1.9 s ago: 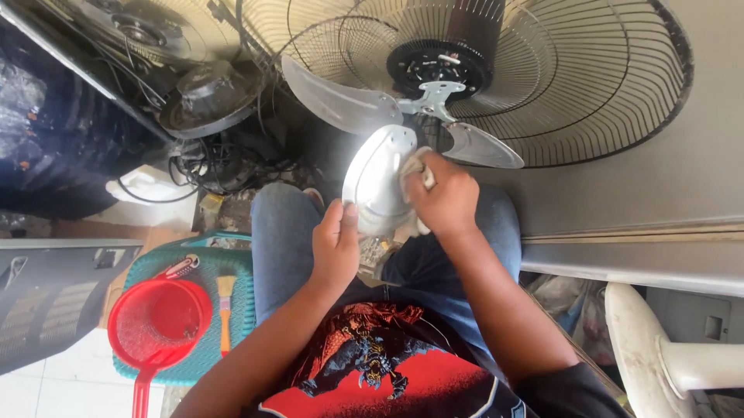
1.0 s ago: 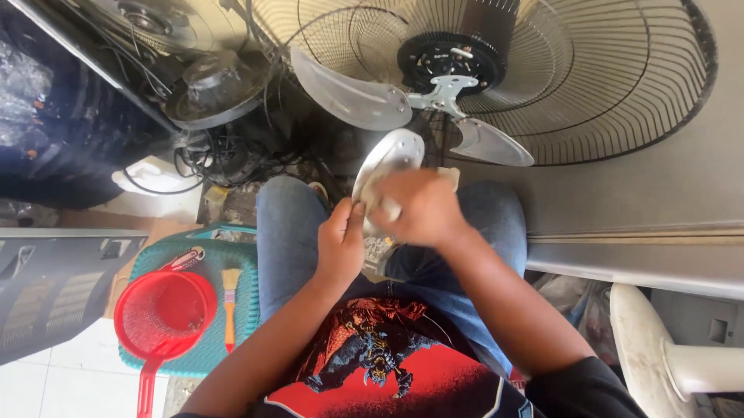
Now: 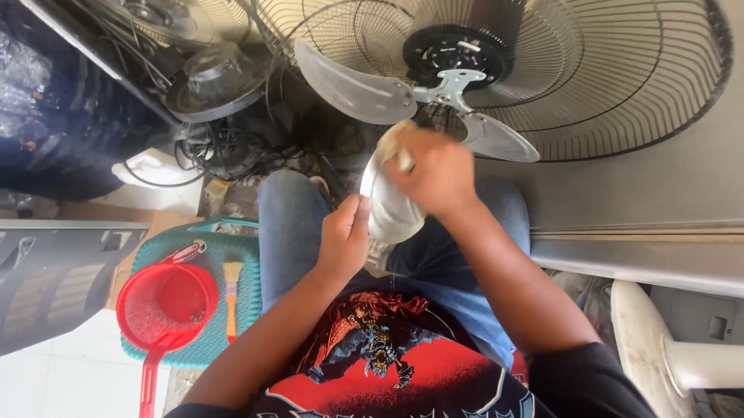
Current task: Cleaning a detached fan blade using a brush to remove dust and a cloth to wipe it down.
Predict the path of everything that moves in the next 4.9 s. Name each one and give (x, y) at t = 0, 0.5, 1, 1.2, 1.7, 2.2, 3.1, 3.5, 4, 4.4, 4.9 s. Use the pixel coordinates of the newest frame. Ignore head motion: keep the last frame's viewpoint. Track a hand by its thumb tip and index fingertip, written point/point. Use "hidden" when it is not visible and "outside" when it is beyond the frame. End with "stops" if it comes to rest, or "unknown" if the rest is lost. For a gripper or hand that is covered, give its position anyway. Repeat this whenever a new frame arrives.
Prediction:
curved silver metal fan blade: (385, 195) (373, 167) (368, 163) (370, 157) (373, 166) (349, 158) (382, 174) (378, 153) (377, 147) (374, 148) (365, 148)
beige wiping cloth: (395, 149) (405, 173) (412, 183) (378, 225) (372, 249) (461, 215) (456, 198) (381, 178) (407, 189) (388, 209) (404, 188)
left hand: (363, 201)/(365, 227) (343, 191)/(351, 199) (335, 183)/(348, 188) (334, 177)/(344, 183) (335, 179)/(343, 181) (310, 171)/(324, 172) (343, 196)/(355, 199) (352, 184)/(365, 184) (358, 187)/(357, 173) (350, 193)/(338, 162) (346, 189)/(333, 165)
right hand: (390, 167)/(396, 153) (394, 189)/(399, 174) (398, 207)/(408, 192) (389, 227)/(395, 213) (380, 242)/(383, 223) (478, 198)/(476, 191) (486, 178)/(469, 165) (396, 188)/(390, 163) (404, 203)/(408, 186) (388, 215)/(386, 203) (393, 197)/(395, 191)

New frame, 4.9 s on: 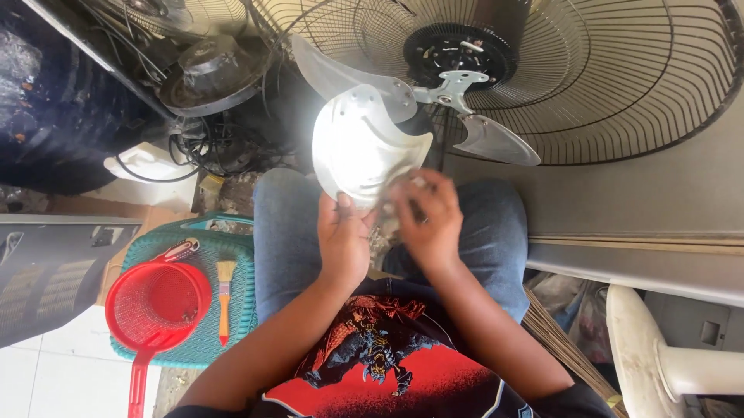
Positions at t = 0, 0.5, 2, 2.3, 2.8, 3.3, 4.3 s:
curved silver metal fan blade: (363, 147) (384, 146) (399, 149) (392, 149) (389, 144) (389, 148) (381, 147)
beige wiping cloth: (402, 189) (383, 184) (395, 195) (399, 182) (401, 183) (395, 195) (392, 196)
left hand: (342, 190)/(329, 164) (356, 199)/(348, 179) (366, 182)/(371, 185) (364, 183)/(373, 190) (361, 181)/(364, 180) (360, 179)/(359, 177) (353, 174)/(345, 173)

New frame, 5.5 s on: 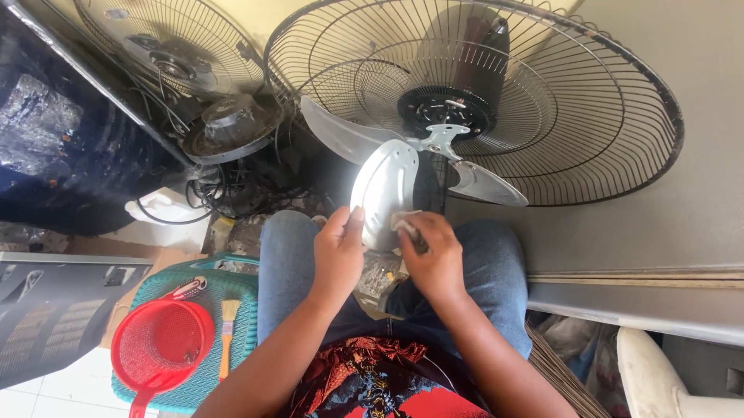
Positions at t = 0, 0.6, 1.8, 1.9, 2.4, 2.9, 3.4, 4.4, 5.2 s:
curved silver metal fan blade: (384, 192) (386, 189) (353, 186) (351, 190) (366, 202) (370, 205) (371, 198) (380, 197) (377, 202)
beige wiping cloth: (405, 225) (402, 236) (430, 237) (424, 237) (424, 246) (399, 257) (402, 245) (396, 238) (403, 230)
left hand: (359, 213)/(354, 211) (356, 206)/(354, 205) (315, 197)/(324, 194) (314, 199)/(323, 197) (328, 204)/(339, 209) (336, 209)/(344, 219) (335, 206)/(344, 217) (345, 211)/(354, 213) (346, 216)/(354, 222)
right hand: (394, 233)/(396, 221) (390, 241)/(392, 228) (436, 229)/(439, 213) (436, 232)/(437, 217) (434, 253)/(433, 241) (404, 259)/(404, 243) (402, 258)/(400, 245) (395, 244)/(398, 230) (396, 237)/(396, 222)

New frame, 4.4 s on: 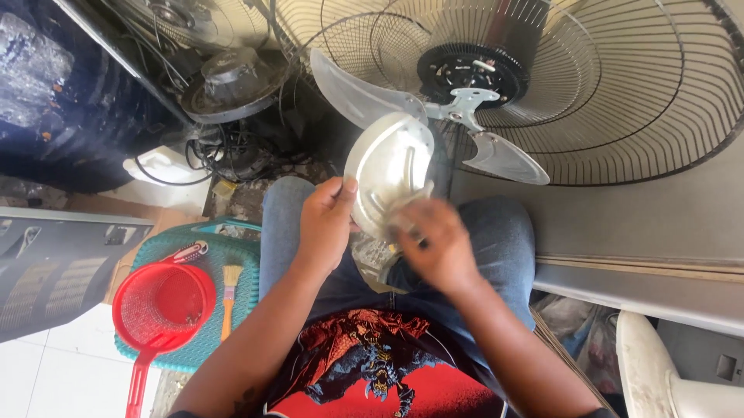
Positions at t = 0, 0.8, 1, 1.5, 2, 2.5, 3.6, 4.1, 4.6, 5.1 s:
curved silver metal fan blade: (388, 170) (385, 174) (385, 174) (388, 167) (365, 166) (376, 175) (384, 185) (377, 172) (374, 192) (379, 193)
beige wiping cloth: (403, 214) (411, 206) (421, 194) (414, 204) (428, 236) (436, 226) (414, 194) (408, 192) (384, 194) (394, 210)
left hand: (351, 182)/(360, 185) (351, 187)/(359, 194) (352, 190)/(359, 192) (349, 194)/(356, 198) (325, 180)/(336, 188) (342, 190)/(351, 201) (362, 195)/(371, 199) (346, 185)/(357, 191) (350, 203)/(363, 211) (347, 206)/(357, 215)
right hand: (402, 220)/(406, 206) (402, 212)/(404, 197) (402, 208)/(407, 191) (382, 222)/(386, 207) (433, 229)/(431, 215) (487, 236)/(472, 212) (494, 212)/(490, 209) (499, 215)/(506, 213) (380, 203)/(409, 161) (403, 229)/(413, 203)

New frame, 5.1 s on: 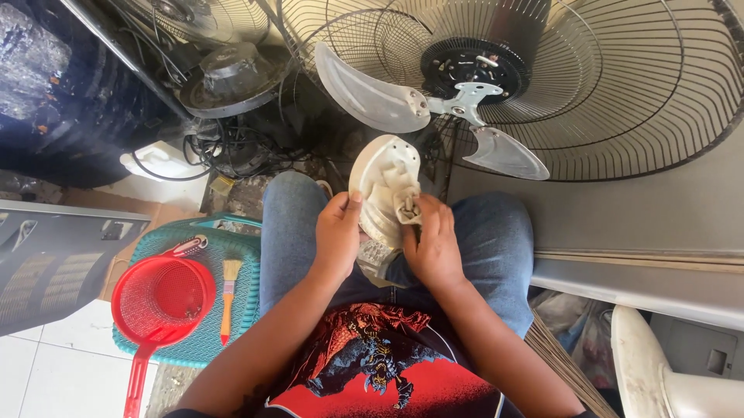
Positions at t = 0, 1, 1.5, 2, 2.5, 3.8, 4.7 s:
curved silver metal fan blade: (382, 186) (399, 209) (404, 229) (382, 175) (403, 226) (396, 210) (399, 211)
beige wiping cloth: (398, 202) (417, 187) (409, 193) (390, 212) (426, 191) (412, 188) (416, 196)
left hand: (351, 199)/(360, 207) (380, 204)/(385, 211) (390, 221)/(393, 232) (362, 206)/(372, 215) (394, 222)/(389, 242) (393, 204)/(391, 211) (392, 219)/(392, 225)
right hand: (407, 221)/(416, 195) (411, 205)/(421, 195) (405, 209)/(415, 204) (388, 225)/(401, 220) (417, 201)/(427, 201) (404, 195)/(413, 192) (408, 202)/(415, 201)

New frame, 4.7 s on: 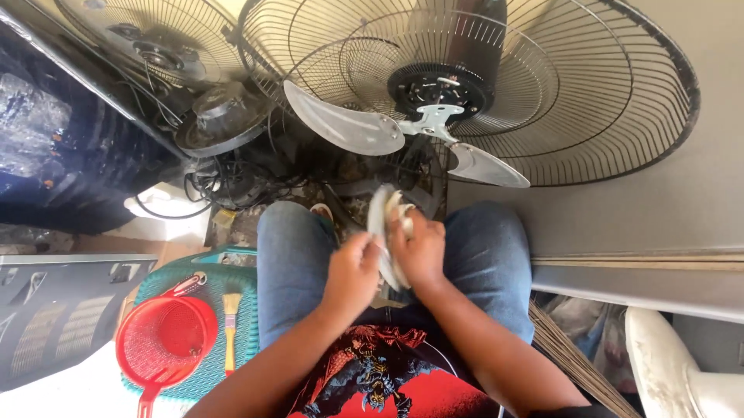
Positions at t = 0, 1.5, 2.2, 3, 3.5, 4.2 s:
curved silver metal fan blade: (382, 236) (380, 224) (399, 248) (374, 219) (372, 223) (372, 227)
beige wiping cloth: (400, 219) (396, 220) (416, 213) (382, 226) (396, 211) (393, 220)
left hand: (375, 245)/(377, 250) (374, 240)/(377, 252) (393, 258)/(387, 273) (374, 248)/(378, 256) (368, 243)/(374, 258) (364, 244)/(372, 259)
right hand: (392, 226)/(400, 224) (389, 226)/(400, 223) (408, 210)/(415, 215) (383, 229)/(389, 230) (384, 217)/(392, 215) (391, 223)/(395, 219)

